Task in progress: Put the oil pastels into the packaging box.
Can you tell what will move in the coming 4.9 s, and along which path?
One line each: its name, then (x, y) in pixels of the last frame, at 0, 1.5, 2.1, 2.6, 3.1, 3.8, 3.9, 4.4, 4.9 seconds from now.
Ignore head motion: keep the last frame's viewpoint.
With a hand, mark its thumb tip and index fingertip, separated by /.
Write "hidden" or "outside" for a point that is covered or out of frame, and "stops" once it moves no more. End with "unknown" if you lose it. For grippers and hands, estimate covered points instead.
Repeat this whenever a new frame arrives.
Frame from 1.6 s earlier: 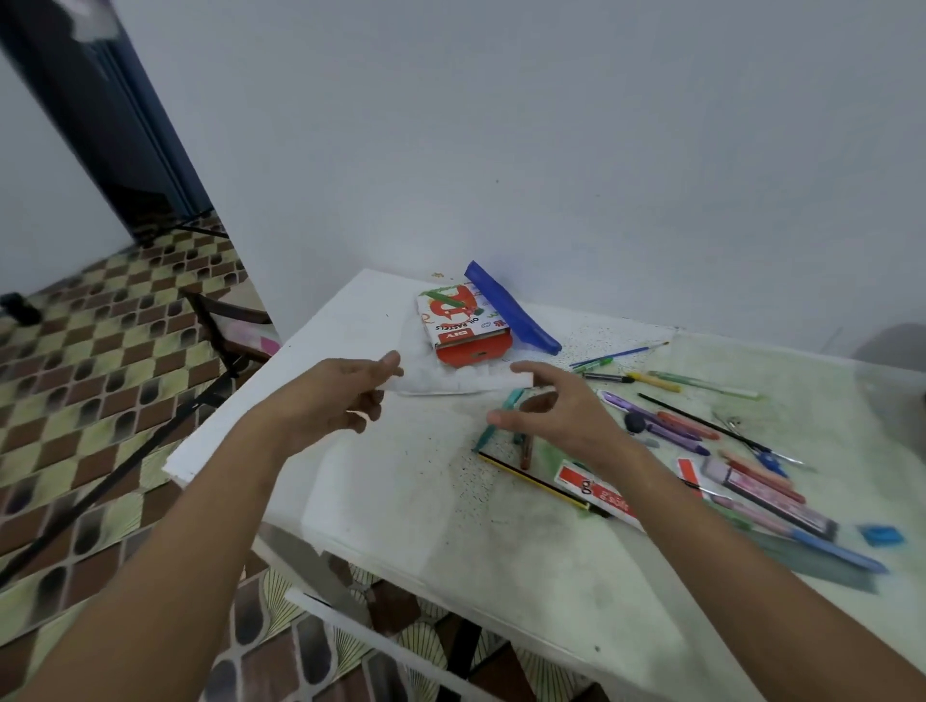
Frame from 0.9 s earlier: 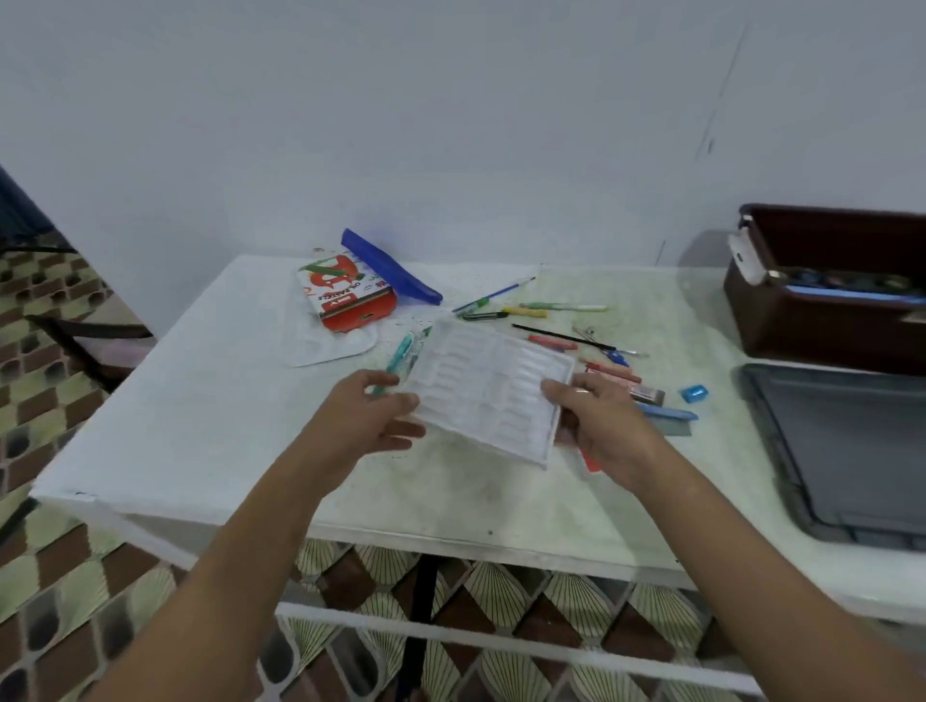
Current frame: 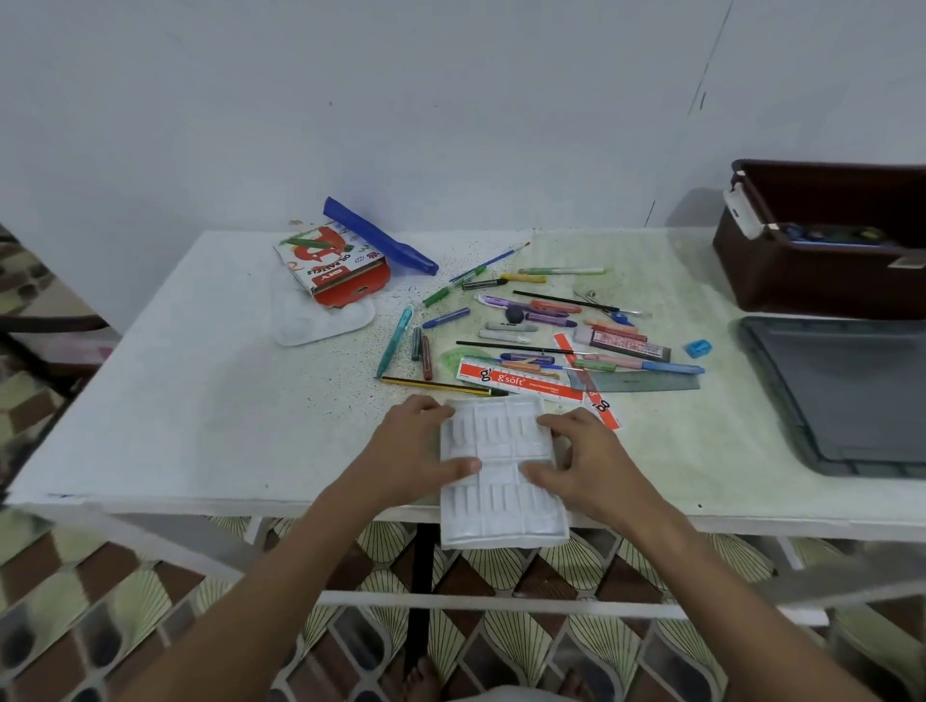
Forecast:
white plastic pastel tray: (501, 472) (490, 427) stops
dark gray-green oil pastel: (417, 344) (414, 332) (440, 361) (447, 385) stops
blue oil pastel: (446, 317) (438, 313) (465, 364) (457, 382) stops
red and white ruler: (521, 381) (527, 323) (539, 342) stops
left hand: (479, 458)/(450, 402) (415, 348)/(408, 332) (438, 376)/(436, 367) (446, 383)/(454, 377) (449, 388)/(458, 375) (468, 300)/(462, 287) (477, 282)/(470, 268) (482, 285)/(481, 273) (473, 288)/(474, 289)
right hand: (521, 462)/(535, 410) (451, 318)/(452, 321) (470, 377)/(471, 369) (466, 379)/(457, 394) (457, 392)/(448, 369) (512, 305)/(514, 297) (531, 283)/(535, 275) (528, 281)/(528, 271) (518, 292)/(520, 292)

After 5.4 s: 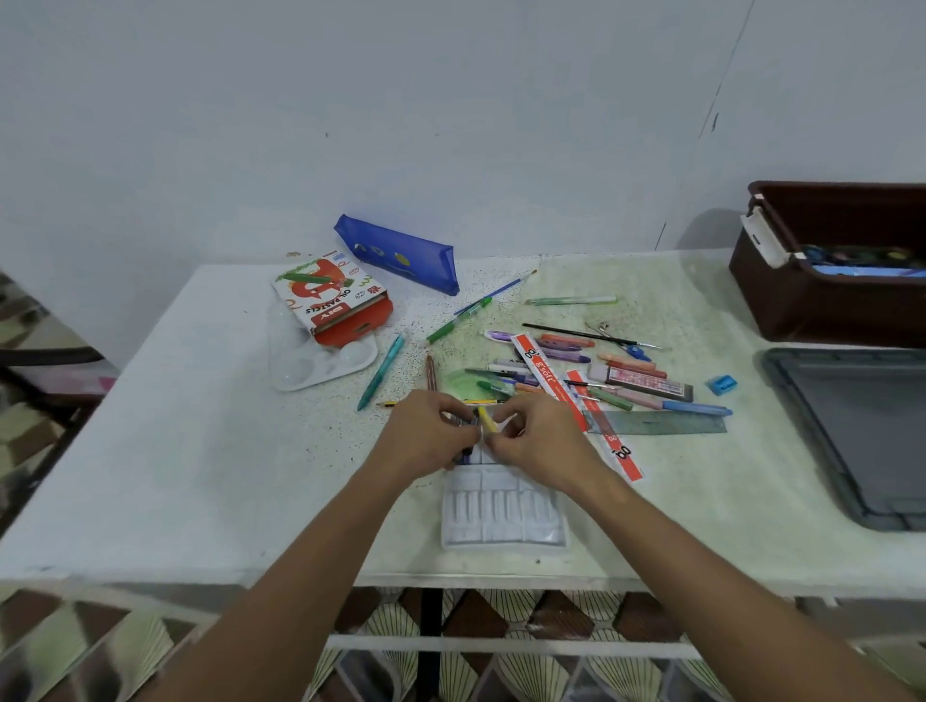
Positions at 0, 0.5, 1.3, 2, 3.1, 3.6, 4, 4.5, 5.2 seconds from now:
yellow oil pastel: (488, 421) (488, 436) stops
brown oil pastel: (431, 372) (431, 372) (431, 370) (430, 369) (447, 372) (481, 417) (490, 439) (495, 440) (499, 447)
left hand: (473, 429)/(474, 422) (476, 427)/(480, 429) (455, 384)/(446, 371) (435, 385)/(429, 367) (447, 388)/(445, 379) (483, 429)/(479, 418) (499, 436)/(498, 432) (500, 436)/(502, 438) (504, 439)/(511, 414)
right hand: (484, 437)/(491, 425) (492, 431)/(485, 429) (508, 378)/(502, 372) (527, 363)/(515, 354) (520, 368)/(514, 366) (518, 432)/(503, 420) (522, 453)/(502, 440) (524, 460)/(504, 440) (506, 456)/(508, 426)

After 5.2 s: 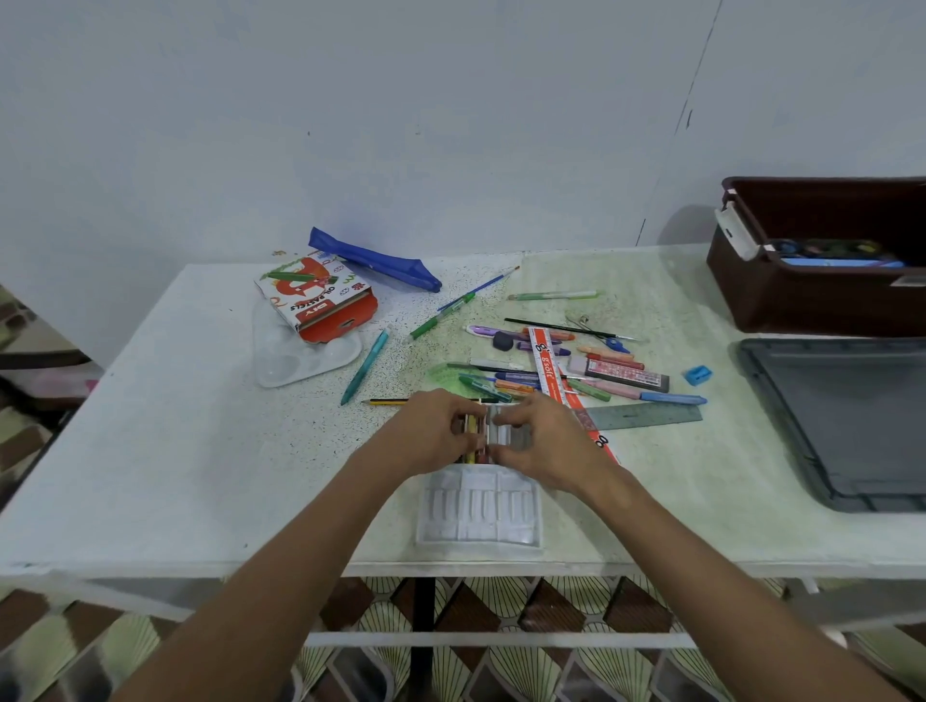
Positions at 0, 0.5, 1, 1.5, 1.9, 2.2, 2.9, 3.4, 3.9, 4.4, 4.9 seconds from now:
white oil pastel: hidden hidden (506, 359) (500, 359) (494, 346) (503, 418) (506, 439) stops
purple oil pastel: (550, 349) (550, 349) (550, 349) (558, 346) (577, 347) (528, 440) (517, 440) (517, 436) (516, 440) stops
left hand: (485, 430)/(492, 406) (484, 419)/(486, 407) (494, 354)/(500, 349) (489, 357)/(488, 352) (488, 360)/(483, 359) (504, 424)/(495, 414) (510, 431)/(505, 419) (509, 436)/(506, 419) (502, 430)/(512, 412) (475, 385)/(482, 372) (469, 378)/(470, 370)
right hand: (485, 446)/(489, 417) (502, 427)/(502, 406) (559, 349)/(563, 343) (558, 353)/(559, 352) (584, 325)/(581, 314) (517, 408)/(523, 397) (515, 441)/(509, 431) (505, 457)/(508, 423) (527, 430)/(514, 427) (523, 390)/(523, 377) (523, 389)/(524, 384)

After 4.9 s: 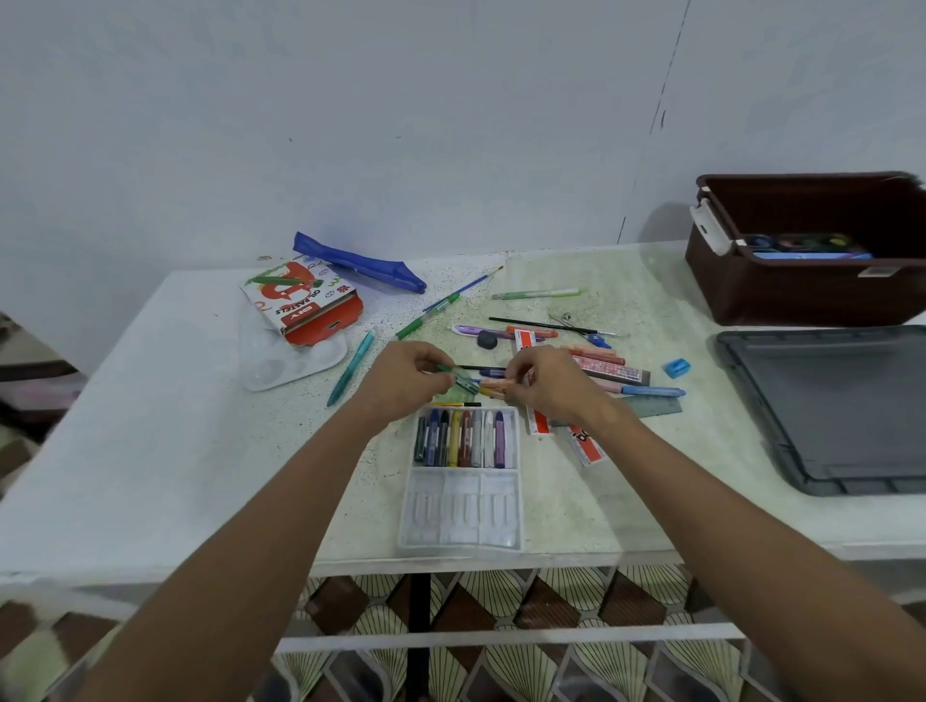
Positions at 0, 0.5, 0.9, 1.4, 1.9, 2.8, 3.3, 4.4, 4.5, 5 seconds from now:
dark green oil pastel: (459, 376) (407, 453) (410, 494) (412, 506) (412, 514) stops
orange oil pastel: (498, 384) (521, 419) (518, 438) (512, 442) stops
ochre oil pastel: (492, 392) (492, 392) (492, 392) (492, 392) (492, 392) (503, 396) (468, 374) (425, 514) stops
light green oil pastel: hidden hidden hidden hidden hidden (576, 389) (550, 380) (437, 515) stops
left hand: (453, 376)/(454, 368) (406, 437)/(397, 416) (422, 476)/(410, 458) (423, 494)/(422, 468) (424, 524)/(424, 481) (495, 393)/(500, 381) (470, 377)/(472, 369) (429, 514)/(430, 495) (429, 521)/(431, 490) (431, 523)/(432, 482)
right hand: (506, 386)/(508, 380) (523, 401)/(511, 393) (516, 420)/(513, 417) (511, 426)/(507, 418) (513, 444)/(504, 422) (575, 387)/(572, 378) (557, 385)/(559, 377) (438, 510)/(434, 485) (430, 520)/(427, 485) (425, 526)/(427, 487)

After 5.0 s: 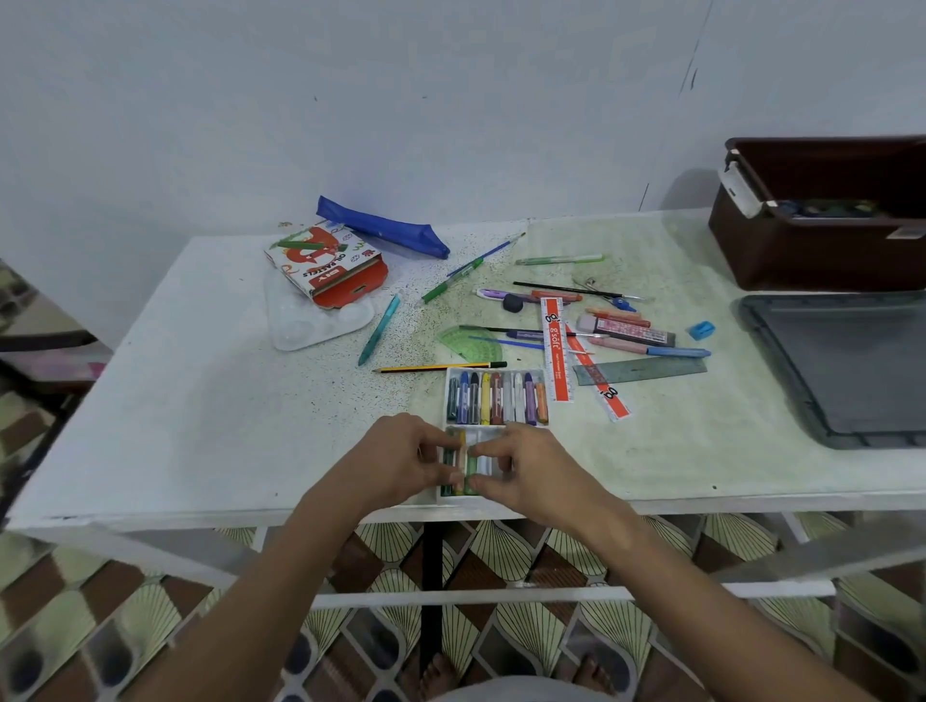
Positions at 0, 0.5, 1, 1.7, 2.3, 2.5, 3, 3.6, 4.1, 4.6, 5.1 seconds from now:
indigo oil pastel: (525, 334) (525, 334) (527, 334) (496, 317) (480, 458) (484, 465) stops
pink oil pastel: (619, 344) (619, 344) (611, 342) (579, 334) (508, 454) (499, 465) stops
red oil pastel: (624, 318) (624, 318) (624, 318) (624, 318) (624, 318) (624, 318) (624, 318) (624, 318) (624, 318) (640, 322) (637, 304)
left hand: (467, 471)/(465, 434) (502, 373)/(500, 359) (524, 327)/(524, 320) (497, 311)/(492, 300) (492, 430)/(479, 415) (488, 435)/(482, 422) (494, 453)/(492, 425) (489, 458)/(491, 441) (585, 326)/(582, 318) (635, 315)/(655, 319) (636, 308)/(641, 307)
right hand: (463, 473)/(462, 438) (559, 383)/(554, 366) (625, 341)/(618, 341) (581, 333)/(586, 343) (495, 448)/(504, 427) (498, 447)/(507, 429) (495, 463)/(484, 424) (499, 468)/(492, 433) (675, 355)/(672, 341) (700, 356)/(691, 340) (700, 345)/(695, 342)

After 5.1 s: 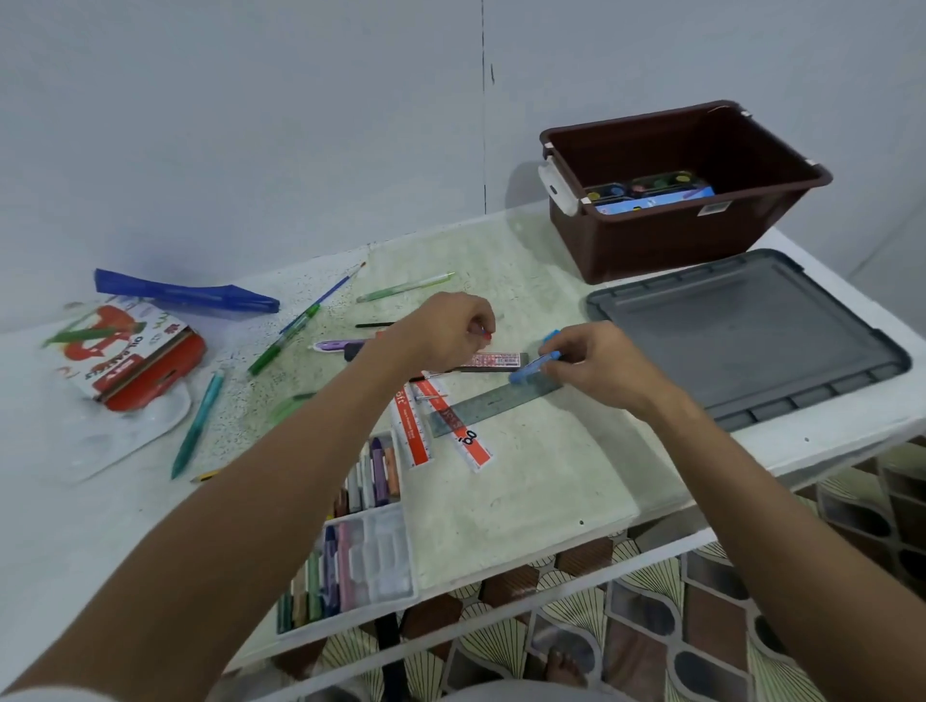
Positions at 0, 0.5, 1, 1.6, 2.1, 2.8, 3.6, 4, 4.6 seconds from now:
red oil pastel: (482, 330) (358, 444) (335, 551) (359, 554) (364, 556) (367, 564) stops
light blue oil pastel: (534, 368) (400, 498) (376, 545) (373, 555) stops
coral oil pastel: (396, 338) (396, 338) (396, 338) (396, 338) (396, 338) (396, 338) (410, 333) (390, 327) (350, 529)
peach oil pastel: (460, 342) (460, 342) (460, 342) (460, 342) (460, 342) (460, 342) (459, 340) (442, 342) (393, 529)
left hand: (481, 334)/(487, 331) (353, 435)/(354, 422) (334, 579)/(333, 568) (351, 561)/(354, 511) (367, 581)/(364, 525) (345, 406)/(341, 394) (399, 333)/(397, 326) (381, 327)/(382, 324) (359, 531)/(356, 532)
right hand: (547, 365)/(541, 363) (386, 484)/(385, 487) (349, 531)/(378, 528) (366, 566)/(357, 505) (365, 568)/(359, 511) (419, 409)/(422, 389) (468, 343)/(466, 332) (447, 349)/(450, 346) (384, 545)/(391, 521)

